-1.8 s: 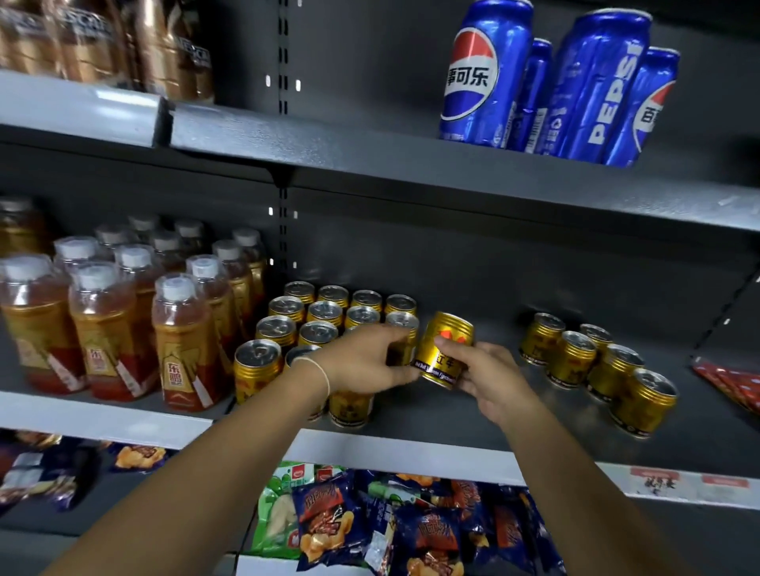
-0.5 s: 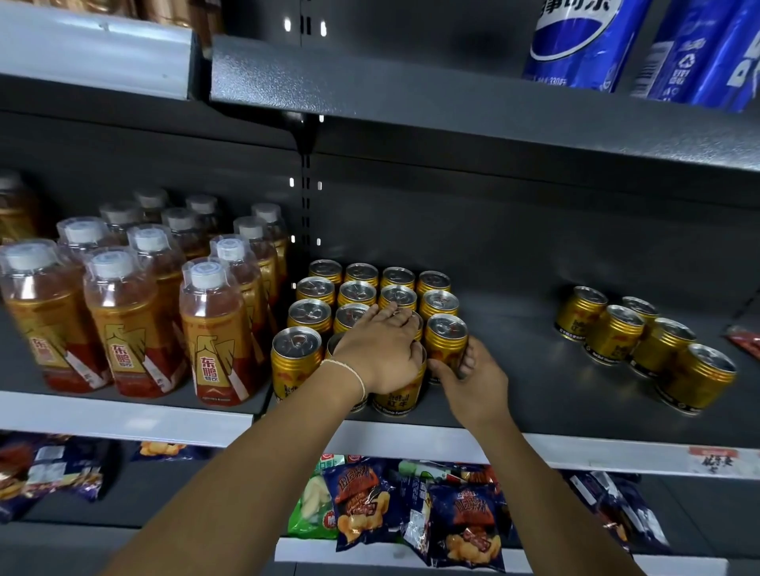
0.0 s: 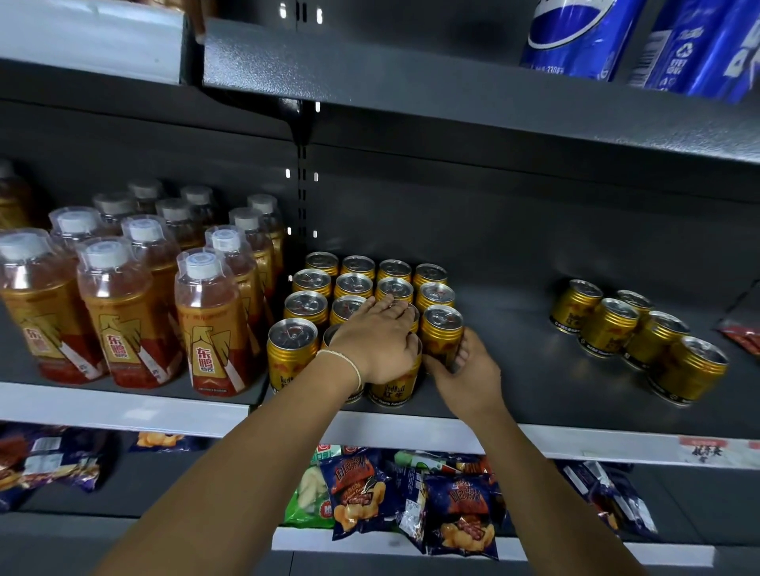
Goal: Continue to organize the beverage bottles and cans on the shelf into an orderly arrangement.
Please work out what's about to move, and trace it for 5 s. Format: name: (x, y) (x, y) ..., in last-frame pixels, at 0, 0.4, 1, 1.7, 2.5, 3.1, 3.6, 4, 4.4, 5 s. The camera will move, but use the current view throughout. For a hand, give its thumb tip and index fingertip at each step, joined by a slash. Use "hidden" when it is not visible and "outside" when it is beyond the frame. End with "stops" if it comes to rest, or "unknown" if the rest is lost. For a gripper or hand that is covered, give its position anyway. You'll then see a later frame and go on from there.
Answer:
gold Red Bull can: (688, 369) (688, 369) (688, 369) (688, 369) (625, 357) (529, 316) (472, 343) (446, 375) stops
left hand: (416, 330)/(414, 301) (417, 331)/(413, 300) (416, 331)/(413, 301) (580, 352)/(573, 319) (651, 395)/(636, 353) (570, 363)/(534, 314) (416, 319)/(418, 292) (423, 321)/(415, 297) (430, 323)/(415, 297) (433, 327)/(416, 297)
right hand: (423, 362)/(444, 332) (430, 370)/(447, 331) (424, 366)/(445, 332) (647, 347)/(652, 327) (657, 343)/(668, 315) (543, 304)/(538, 298) (479, 346)/(490, 318) (443, 391)/(458, 347) (434, 401)/(458, 349) (434, 396)/(455, 350)

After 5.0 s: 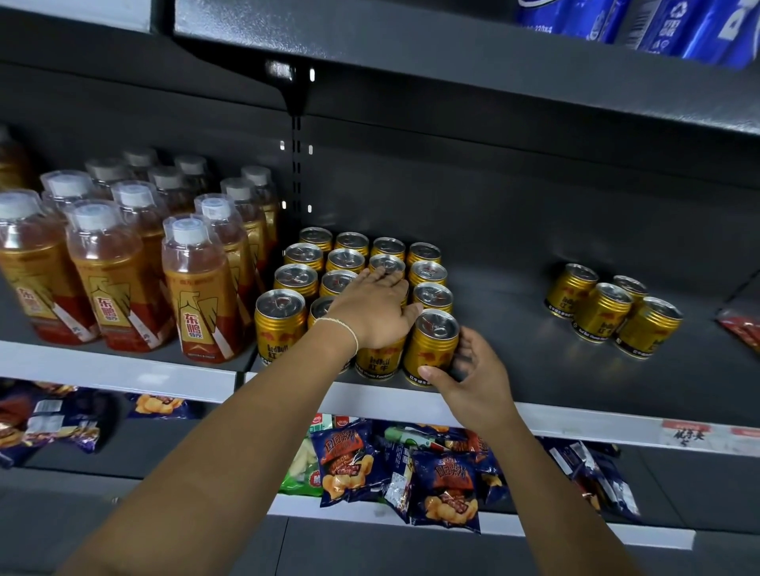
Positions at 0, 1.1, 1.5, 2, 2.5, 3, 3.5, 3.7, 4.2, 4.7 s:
gold Red Bull can: (602, 311) (598, 313) (593, 315) (576, 299) (529, 260) (498, 264) (470, 284) (464, 281) (458, 273) (458, 273)
left hand: (421, 303)/(407, 274) (559, 307)/(548, 279) (570, 321)/(554, 300) (575, 320)/(557, 291) (549, 294)/(522, 275) (476, 279)/(465, 259) (443, 272)/(430, 249) stops
right hand: (419, 371)/(443, 327) (600, 295)/(603, 287) (592, 299)/(596, 286) (571, 271)/(577, 266) (532, 232)/(536, 240) (492, 263)/(492, 262) (458, 295)/(468, 280) (447, 295)/(462, 277) (444, 291)/(460, 273) (448, 286)/(464, 272)

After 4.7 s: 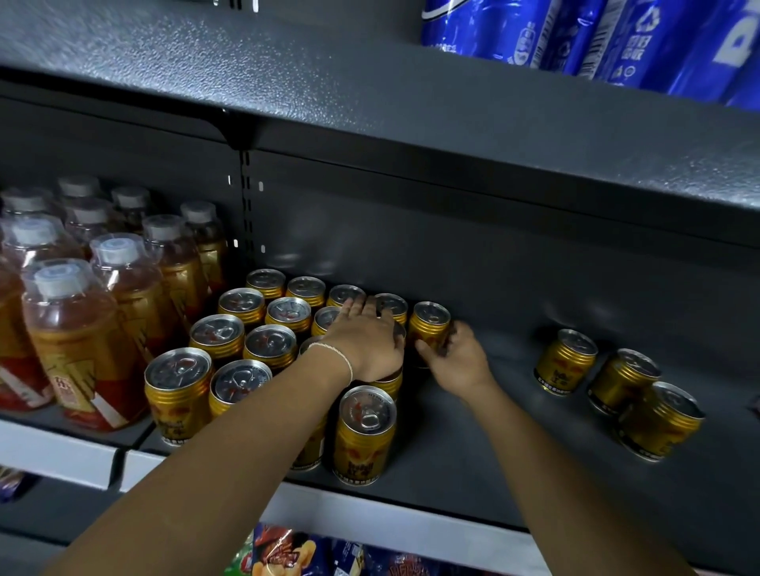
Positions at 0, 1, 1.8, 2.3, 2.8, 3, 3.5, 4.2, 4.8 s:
gold Red Bull can: (565, 361) (567, 366) (513, 342) (451, 376) (430, 368) (427, 363) (428, 360) (429, 356) (430, 353)
left hand: (400, 332)/(387, 302) (520, 404)/(502, 379) (523, 388)/(492, 360) (393, 357)/(395, 330) (392, 360)/(392, 323) (391, 360)/(391, 324) (392, 360)/(391, 325) (446, 368)/(451, 327) (618, 456)/(599, 418)
right hand: (416, 345)/(439, 328) (556, 338)/(566, 335) (509, 327)/(500, 325) (439, 372)/(455, 358) (409, 380)/(430, 355) (408, 378)/(433, 353) (409, 376)/(438, 349) (543, 391)/(561, 366) (653, 410)/(689, 391)

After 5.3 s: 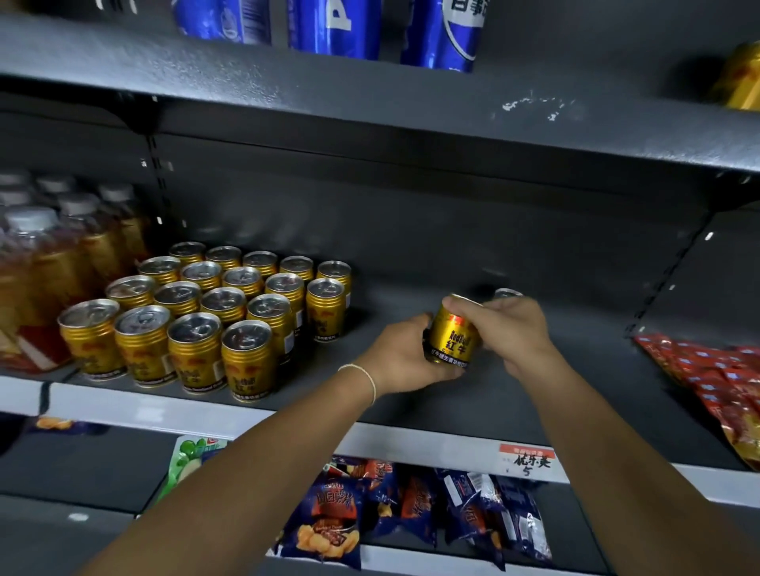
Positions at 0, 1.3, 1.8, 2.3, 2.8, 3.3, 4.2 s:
gold Red Bull can: (455, 333) (318, 338) (322, 334) (321, 334) (315, 322) stops
gold Red Bull can: (507, 298) (507, 298) (507, 298) (507, 298) (507, 298) (504, 312) (466, 317)
left hand: (464, 372)/(448, 335) (269, 317)/(284, 296) (272, 318)/(289, 299) (271, 319)/(289, 298) (270, 318)/(285, 301) (388, 325)/(397, 296) (450, 347)/(434, 321)
right hand: (443, 299)/(469, 325) (289, 347)/(326, 323) (300, 360)/(329, 329) (300, 361)/(330, 327) (326, 340)/(347, 321) (478, 324)/(487, 318) (451, 304)/(468, 312)

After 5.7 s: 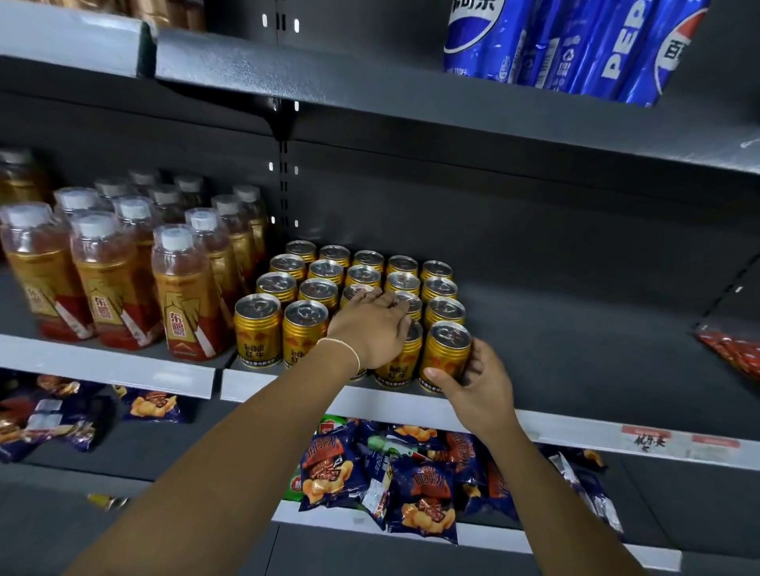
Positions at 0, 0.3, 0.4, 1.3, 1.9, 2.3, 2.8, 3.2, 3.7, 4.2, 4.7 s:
left hand: (409, 315)/(407, 297) (409, 315)/(408, 298) (410, 314)/(408, 298) (389, 290)/(380, 267) (363, 306)/(338, 279) (341, 283)/(315, 263) (340, 277)/(312, 255) (340, 264)/(316, 249) (342, 270)/(326, 248) (336, 335)/(306, 298) (333, 338)/(308, 287)
right hand: (425, 372)/(456, 338) (427, 376)/(454, 338) (428, 376)/(453, 339) (454, 299)/(462, 286) (409, 307)/(429, 286) (421, 287)/(437, 276) (419, 273)/(442, 263) (419, 270)/(428, 275) (397, 272)/(424, 259) (355, 345)/(409, 306) (358, 344)/(412, 307)

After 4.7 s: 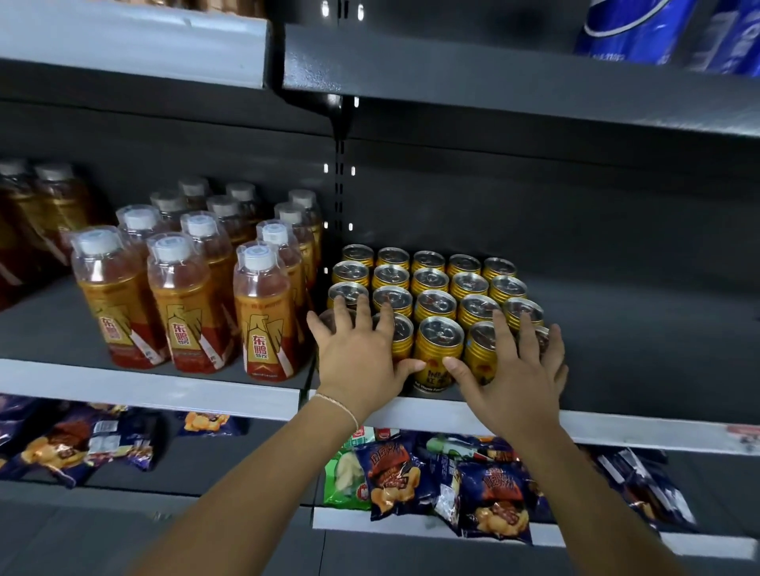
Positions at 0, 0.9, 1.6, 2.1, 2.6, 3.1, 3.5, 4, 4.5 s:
amber energy drink bottle with clear cap: (66, 211) (66, 211) (66, 211) (66, 211) (66, 211) (67, 216) (104, 223) (159, 239) (173, 233)
left hand: (423, 352)/(384, 297) (379, 460)/(372, 385) (181, 450)/(177, 383) outside outside outside outside/(6, 276) (79, 233)/(121, 253) (39, 227)/(109, 246)
right hand: (452, 357)/(498, 313) (437, 416)/(452, 368) (239, 424)/(260, 358) outside outside (14, 258)/(51, 245) (63, 245)/(93, 240) (118, 258)/(157, 236) (135, 258)/(175, 242)

